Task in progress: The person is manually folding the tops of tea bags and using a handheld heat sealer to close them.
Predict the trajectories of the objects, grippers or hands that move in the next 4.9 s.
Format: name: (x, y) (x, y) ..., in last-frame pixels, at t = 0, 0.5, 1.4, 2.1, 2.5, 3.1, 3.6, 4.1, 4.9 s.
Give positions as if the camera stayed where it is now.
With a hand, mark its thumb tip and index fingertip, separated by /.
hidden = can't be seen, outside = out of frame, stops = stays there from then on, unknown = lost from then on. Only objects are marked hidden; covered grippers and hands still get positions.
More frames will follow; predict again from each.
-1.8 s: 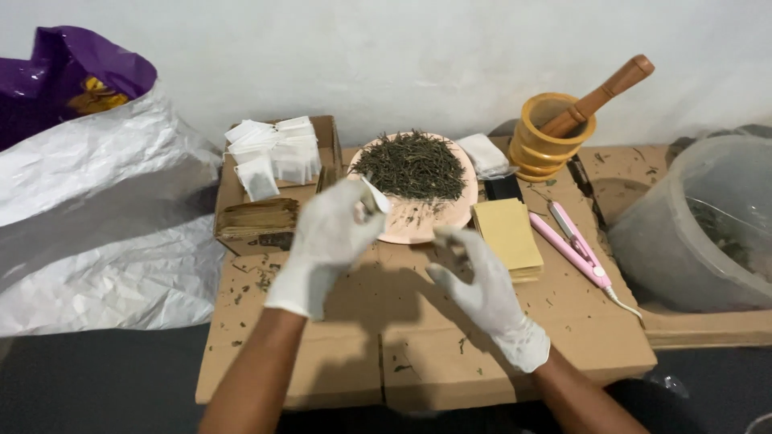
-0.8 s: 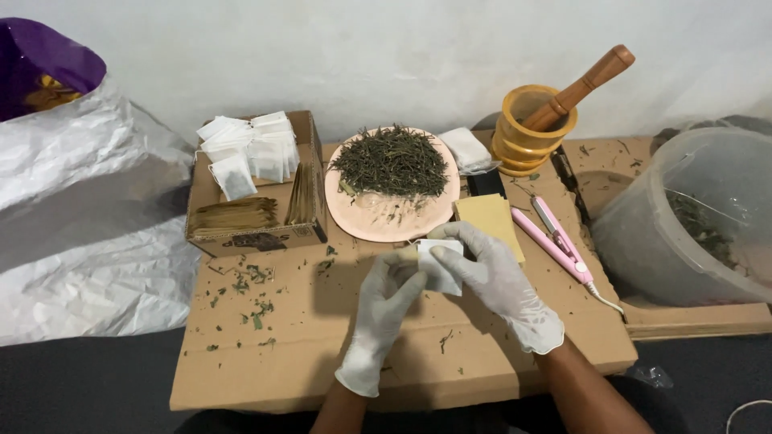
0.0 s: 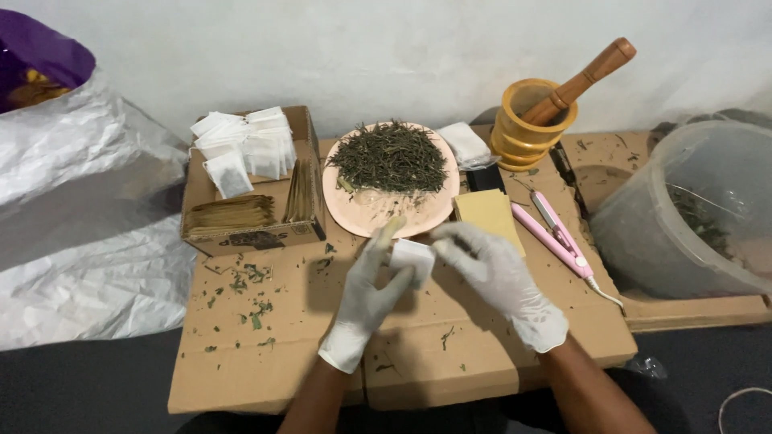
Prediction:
white tea bag: (413, 262) (401, 258) (404, 265) (414, 279) (421, 279) (421, 284) (418, 284) hidden hidden
pink handheld heat sealer: (554, 237) (553, 228) (564, 239) (448, 273) (448, 270) (445, 272) (442, 272) (440, 278) (436, 277)
left hand: (416, 269)/(402, 222) (404, 262)/(382, 214) (405, 272)/(381, 225) (423, 284)/(404, 241) (427, 288)/(410, 243) (427, 288)/(409, 242) (426, 286)/(407, 238) (422, 286)/(414, 254) (421, 288)/(414, 256)
right hand: (434, 250)/(430, 237) (544, 243)/(573, 215) (565, 261)/(565, 229) (447, 292)/(446, 257) (439, 285)/(437, 261) (434, 285)/(431, 269) (433, 285)/(428, 268) (438, 288)/(428, 261) (438, 291)/(428, 263)

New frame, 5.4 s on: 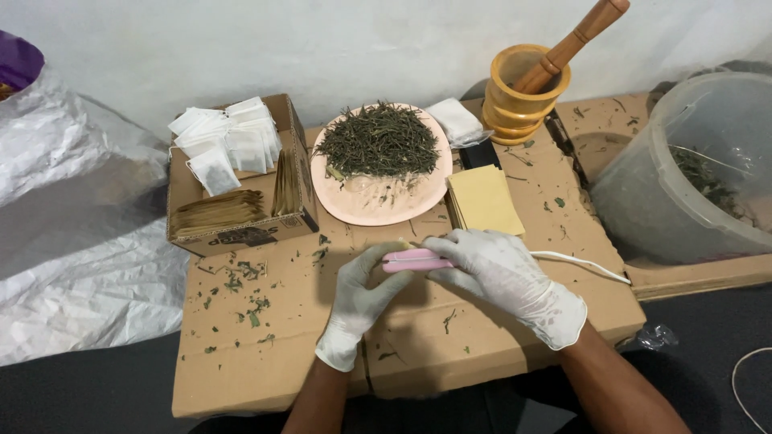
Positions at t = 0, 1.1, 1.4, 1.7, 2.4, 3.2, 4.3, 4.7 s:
white tea bag: hidden (403, 261) (403, 259) (401, 259) (368, 243) stops
pink handheld heat sealer: (431, 260) (427, 245) (427, 244) (425, 241) (394, 229) stops
left hand: (418, 271)/(408, 244) (412, 264)/(413, 262) (407, 264)/(405, 263) (412, 260)/(405, 264) (386, 235)/(382, 244) (382, 245)/(376, 249) (388, 243)/(388, 230) (390, 242)/(388, 231)
right hand: (431, 275)/(429, 253) (424, 257)/(415, 246) (420, 251)/(411, 246) (425, 250)/(413, 244) (391, 241)/(390, 215) stops

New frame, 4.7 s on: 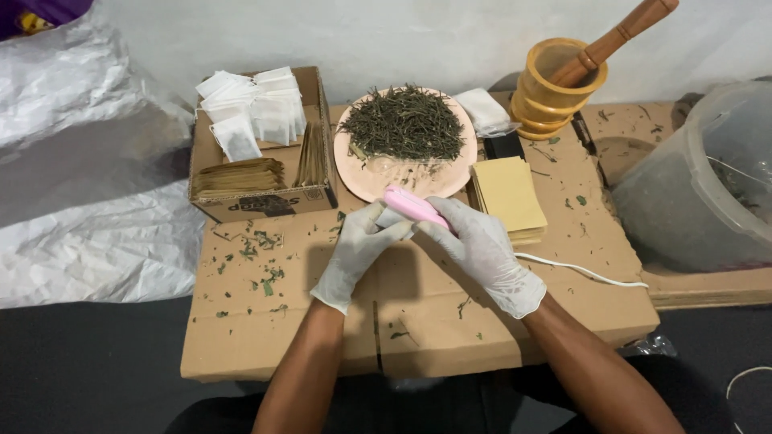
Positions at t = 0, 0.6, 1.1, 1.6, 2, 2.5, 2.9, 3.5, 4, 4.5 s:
white tea bag: (393, 219) (403, 225) (411, 227) stops
left hand: (416, 224)/(413, 213) (421, 225)/(412, 231) (430, 229)/(422, 232) (430, 230)/(424, 232) (430, 228)/(426, 230) stops

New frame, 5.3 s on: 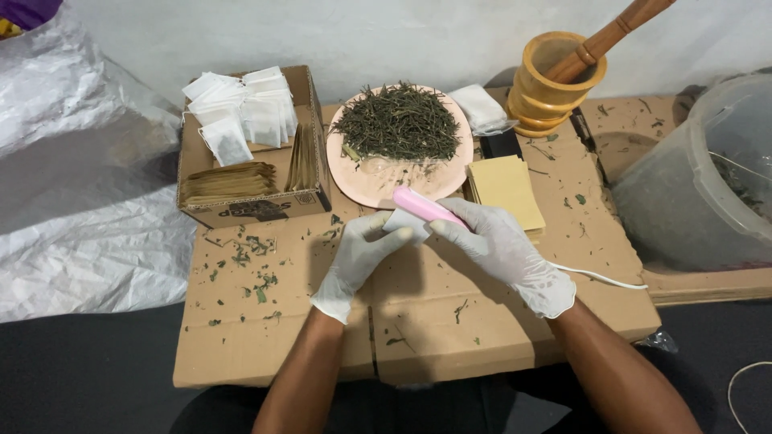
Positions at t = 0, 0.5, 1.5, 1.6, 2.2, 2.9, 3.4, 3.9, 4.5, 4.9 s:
pink handheld heat sealer: (434, 212) (425, 221) (423, 223) (426, 223) (455, 212) (589, 178) (569, 197) (567, 194) (564, 206) (564, 206)
tan paper sachet: (507, 192) (507, 192) (507, 192) (507, 192) (507, 192) (507, 192) (507, 192) (507, 192) (507, 192) (511, 209)
left hand: (425, 232)/(422, 229) (424, 231)/(417, 235) (422, 229)/(418, 237) (422, 231)/(417, 239) (402, 224)/(393, 240) (398, 221)/(378, 243) stops
right hand: (432, 224)/(426, 208) (424, 232)/(419, 212) (424, 234)/(419, 213) (423, 235)/(418, 212) (447, 226)/(446, 190) (572, 184)/(587, 160) (553, 206)/(577, 188) (563, 195)/(586, 178) (515, 245)/(503, 202) (532, 248)/(512, 217)

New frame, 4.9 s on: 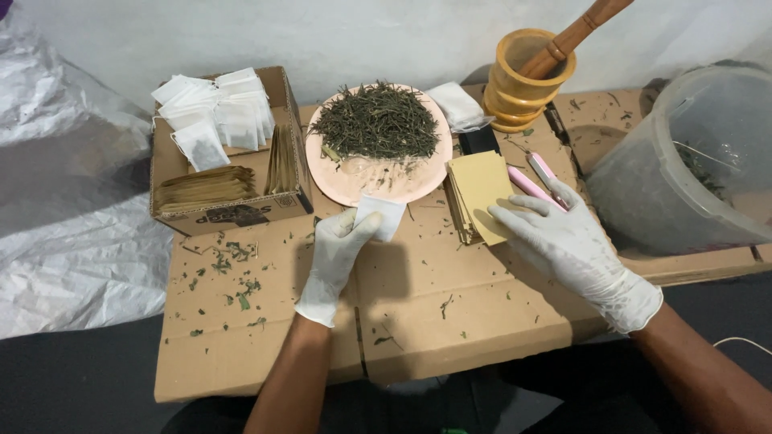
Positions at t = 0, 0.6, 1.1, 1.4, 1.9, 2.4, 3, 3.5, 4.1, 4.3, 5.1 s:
white tea bag: (380, 218) (393, 231) (405, 239) (400, 235) (397, 236) (393, 239) (453, 201) (420, 254) (425, 265) (432, 262) (424, 293)
tan paper sachet: (490, 201) (450, 203) (410, 243) (408, 249) (407, 252) (404, 250) (386, 231) (390, 227) (395, 230) (397, 233) (404, 255)
left hand: (385, 219)/(364, 239) (403, 235)/(394, 243) (403, 242)/(393, 253) (419, 241)/(414, 244) (411, 238)/(401, 254) (405, 243)/(397, 257) (374, 215)/(378, 235) (400, 233)/(387, 229) (397, 228)/(389, 239) (395, 231)/(387, 243) (416, 255)/(397, 262)
right hand: (513, 239)/(491, 210) (477, 189)/(471, 133) (426, 220)/(415, 171) (395, 252)/(381, 168) (408, 228)/(389, 181) (423, 236)/(399, 230) (441, 194)/(439, 183) (416, 235)/(415, 232) (399, 241)/(415, 251) (402, 235)/(416, 256) (403, 272)/(413, 269)

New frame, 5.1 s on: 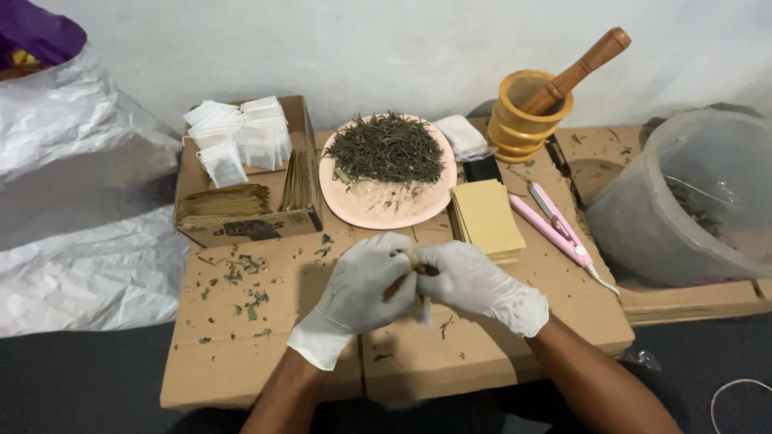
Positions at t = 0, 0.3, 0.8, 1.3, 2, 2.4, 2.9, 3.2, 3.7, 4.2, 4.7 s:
white tea bag: (425, 311) (427, 291) hidden hidden (434, 213) (414, 237) (398, 235) (384, 227) (383, 238) hidden hidden
tan paper sachet: (407, 272) (399, 264) (404, 274) (402, 276) (384, 264) (387, 266) (383, 267) (377, 260) (377, 261) (372, 263) (370, 263)
left hand: (419, 275)/(400, 280) (404, 293)/(402, 222) (409, 305)/(418, 235) (414, 315)/(419, 240) (417, 293)/(381, 237) (417, 299)/(384, 237) (415, 302)/(373, 233) (407, 278)/(366, 221) (401, 281)/(368, 237) (389, 278)/(367, 241) (389, 272)/(362, 239)
right hand: (406, 290)/(415, 288) (416, 263)/(412, 264) (420, 275)/(421, 269) (426, 279)/(405, 263) (443, 210)/(435, 194) (409, 226)/(403, 205) (400, 236)/(390, 221) (388, 245)/(377, 231) (393, 246)/(390, 237) (384, 263)/(375, 258) (372, 277)/(386, 279)

